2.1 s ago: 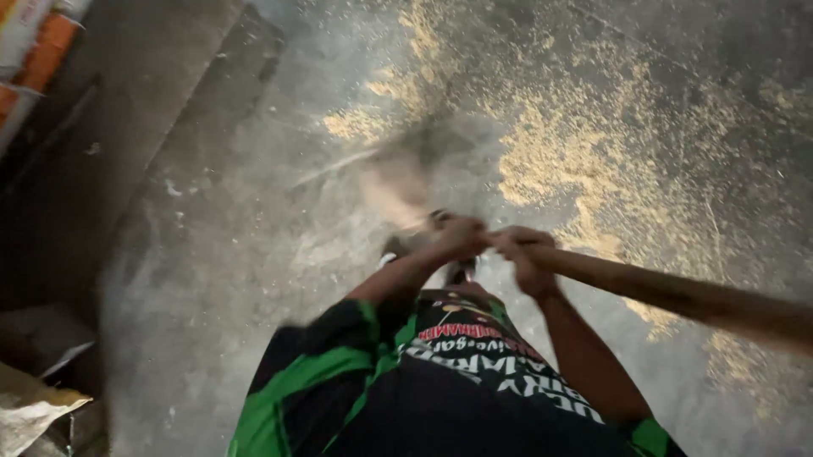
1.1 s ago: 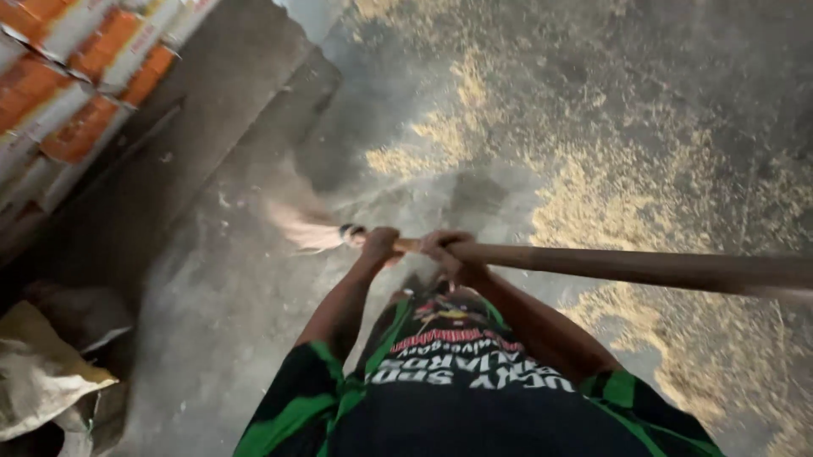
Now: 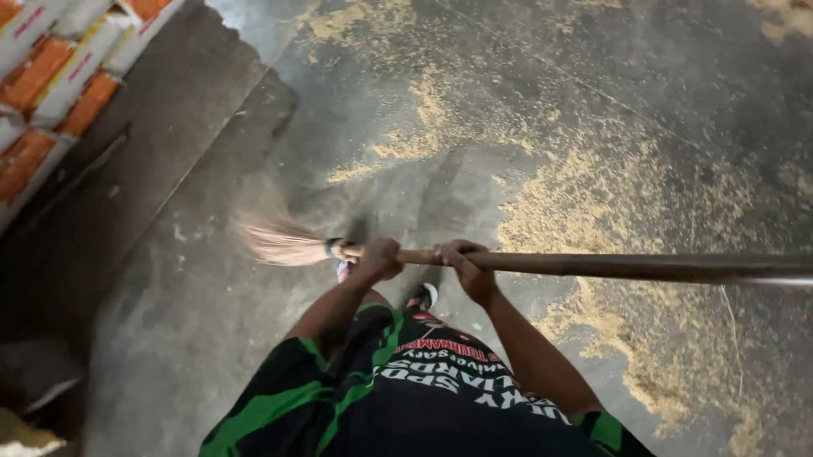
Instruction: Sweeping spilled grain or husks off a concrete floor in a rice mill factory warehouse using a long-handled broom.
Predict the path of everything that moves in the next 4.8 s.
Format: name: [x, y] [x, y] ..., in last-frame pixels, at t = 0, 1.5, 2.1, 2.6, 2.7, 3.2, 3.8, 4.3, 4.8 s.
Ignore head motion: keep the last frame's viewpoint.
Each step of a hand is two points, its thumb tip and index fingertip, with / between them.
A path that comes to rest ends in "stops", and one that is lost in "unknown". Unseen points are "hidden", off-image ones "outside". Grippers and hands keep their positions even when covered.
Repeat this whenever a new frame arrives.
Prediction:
long-handled stick broom: [489, 261] [416, 236] [374, 183] [426, 170] [447, 178] [478, 143] [471, 148] [421, 103] [385, 115]
left hand: [399, 262]/[394, 258] [387, 226]/[384, 221] [358, 172]/[350, 161] [359, 189]/[356, 184] [394, 189]/[391, 185] [449, 157]/[440, 151] [431, 159]/[427, 153] [399, 118]/[390, 114] [341, 133]/[339, 130]
right hand: [448, 253]/[449, 263] [363, 196]/[362, 209] [332, 168]/[341, 180] [381, 132]/[382, 150] [403, 135]/[403, 152] [461, 99]/[461, 111] [432, 103]/[433, 115] [380, 57]/[377, 53] [321, 77]/[320, 80]

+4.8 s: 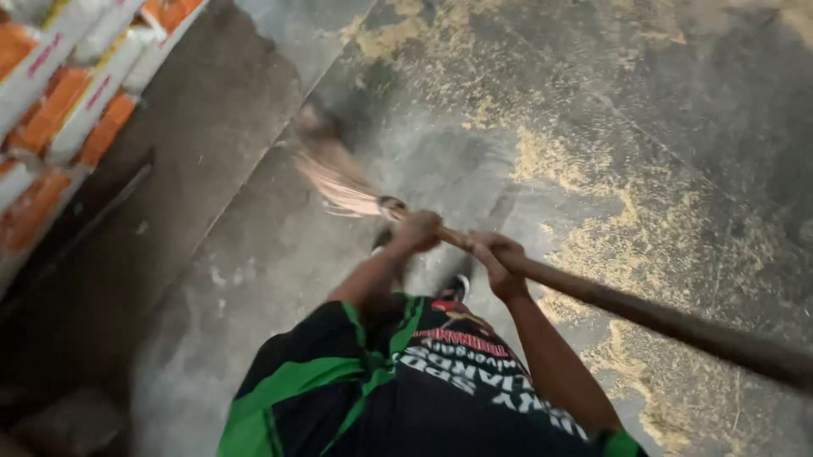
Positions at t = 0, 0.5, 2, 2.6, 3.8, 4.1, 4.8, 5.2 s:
long-handled stick broom: [514, 263] [542, 288] [563, 195] [488, 190] [434, 177] [472, 167] [456, 109] [530, 104]
left hand: [437, 241]/[433, 235] [511, 245]/[506, 236] [475, 183]/[466, 179] [418, 181]/[413, 175] [392, 155]/[391, 148] [450, 156]/[452, 148] [382, 105]/[375, 105] [500, 113]/[508, 105]
right hand: [477, 253]/[475, 255] [526, 285]/[530, 295] [576, 179]/[557, 183] [451, 155]/[442, 157] [384, 134]/[384, 128] [439, 125]/[434, 125] [401, 42]/[397, 43] [518, 45]/[517, 43]

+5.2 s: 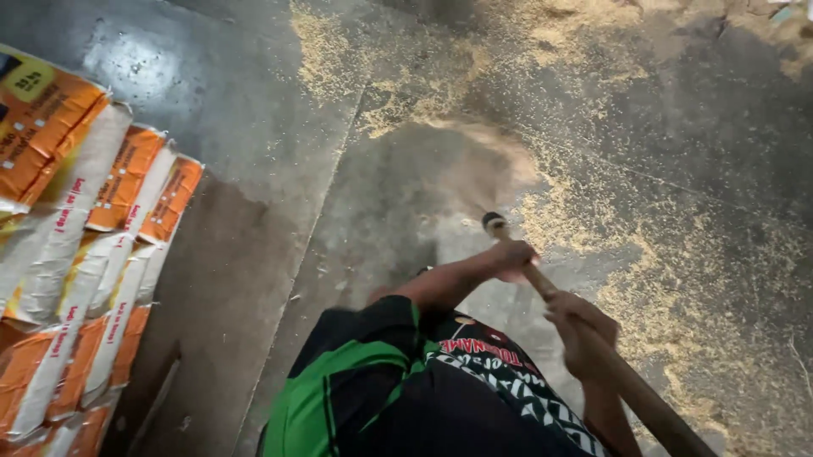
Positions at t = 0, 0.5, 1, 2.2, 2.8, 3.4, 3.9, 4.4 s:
long-handled stick broom: [565, 310] [477, 257] [491, 262] [448, 234] [395, 195] [489, 209] [458, 137] [424, 147]
left hand: [524, 278]/[529, 265] [387, 229]/[383, 224] [471, 227]/[472, 218] [441, 196]/[440, 186] [328, 155]/[323, 152] [469, 180]/[471, 177] [374, 122]/[370, 113] [384, 116]/[387, 108]
right hand: [552, 310]/[550, 306] [442, 246]/[438, 244] [462, 225]/[463, 219] [416, 184]/[416, 174] [341, 156]/[336, 149] [468, 166]/[467, 153] [421, 98]/[417, 86] [378, 74]/[378, 74]

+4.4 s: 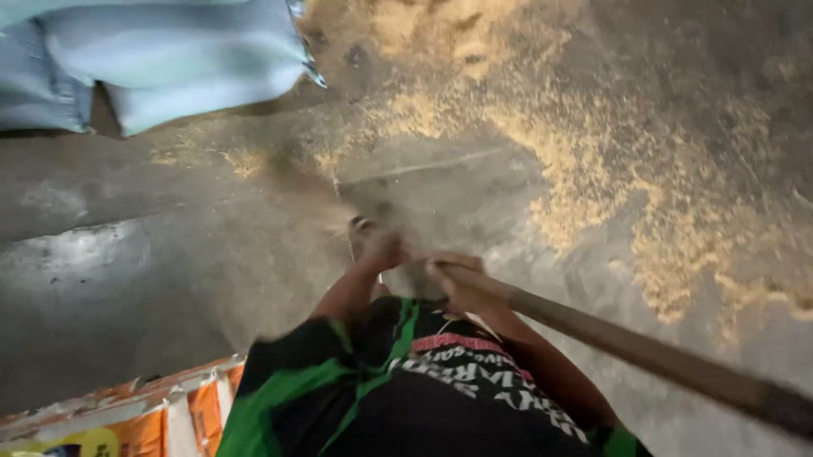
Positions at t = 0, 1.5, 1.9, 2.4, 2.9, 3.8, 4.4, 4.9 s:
long-handled stick broom: [483, 284] [494, 308] [492, 323] [481, 278] [609, 314] [580, 196] [665, 95] [615, 135]
left hand: [407, 251]/[405, 241] [461, 240]/[454, 237] [429, 237]/[421, 233] [389, 226]/[381, 220] [576, 253]/[573, 250] [487, 176]/[481, 175] [598, 74]/[602, 67] [516, 147]/[508, 139]
right hand: [430, 272]/[424, 266] [473, 275]/[474, 259] [483, 304]/[482, 290] [450, 246]/[449, 243] [632, 278]/[632, 271] [580, 149]/[573, 150] [709, 52]/[696, 57] [620, 82]/[609, 87]

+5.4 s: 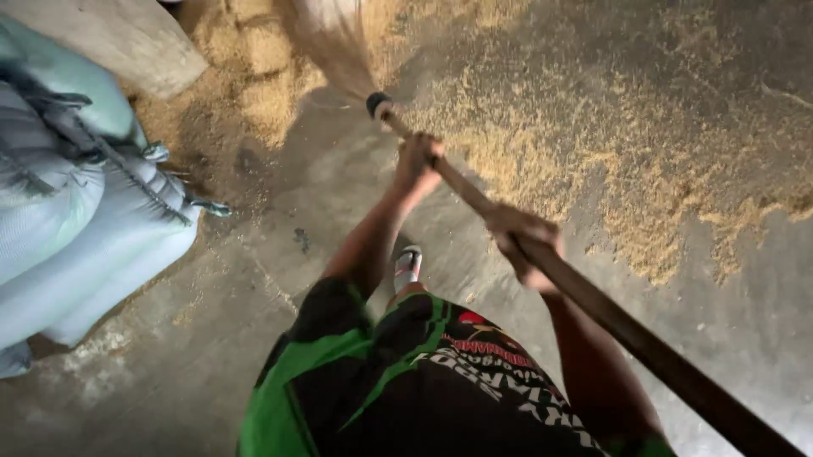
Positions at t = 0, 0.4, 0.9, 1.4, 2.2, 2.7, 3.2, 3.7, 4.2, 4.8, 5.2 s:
long-handled stick broom: [521, 241] [539, 293] [598, 312] [525, 275] [664, 234] [560, 176] [640, 101] [581, 97] [600, 70] [551, 78] [529, 89]
left hand: [438, 162]/[435, 161] [448, 259]/[444, 257] [545, 246]/[542, 242] [426, 270]/[413, 264] [560, 186]/[555, 185] [465, 171]/[455, 168] [568, 78]/[572, 74] [460, 128]/[451, 120] [556, 49]/[557, 48] [470, 98]/[462, 97] [416, 102]/[410, 93]
right hand: [498, 240]/[498, 236] [542, 287]/[534, 287] [618, 336]/[608, 330] [505, 272]/[496, 269] [710, 233]/[680, 222] [536, 156]/[528, 144] [665, 53]/[653, 49] [599, 36]/[587, 49] outside [536, 25]/[527, 28] [533, 46]/[539, 46]

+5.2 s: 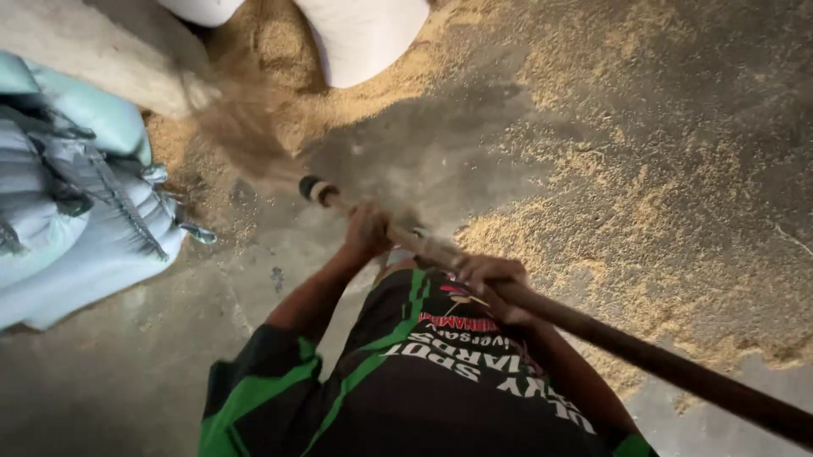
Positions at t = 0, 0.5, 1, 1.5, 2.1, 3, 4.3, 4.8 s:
long-handled stick broom: [483, 279] [587, 302] [630, 340] [637, 297] [643, 196] [666, 130] outside outside
left hand: [391, 231]/[387, 222] [504, 270]/[496, 268] [551, 275]/[546, 272] [578, 248]/[572, 247] [540, 189]/[533, 185] [564, 152]/[552, 151] [765, 133]/[770, 133] [684, 109]/[680, 103]
right hand: [470, 289]/[476, 287] [593, 296]/[582, 306] [676, 364]/[656, 367] [653, 285]/[636, 284] [679, 175]/[660, 164] [732, 88]/[714, 110] outside outside

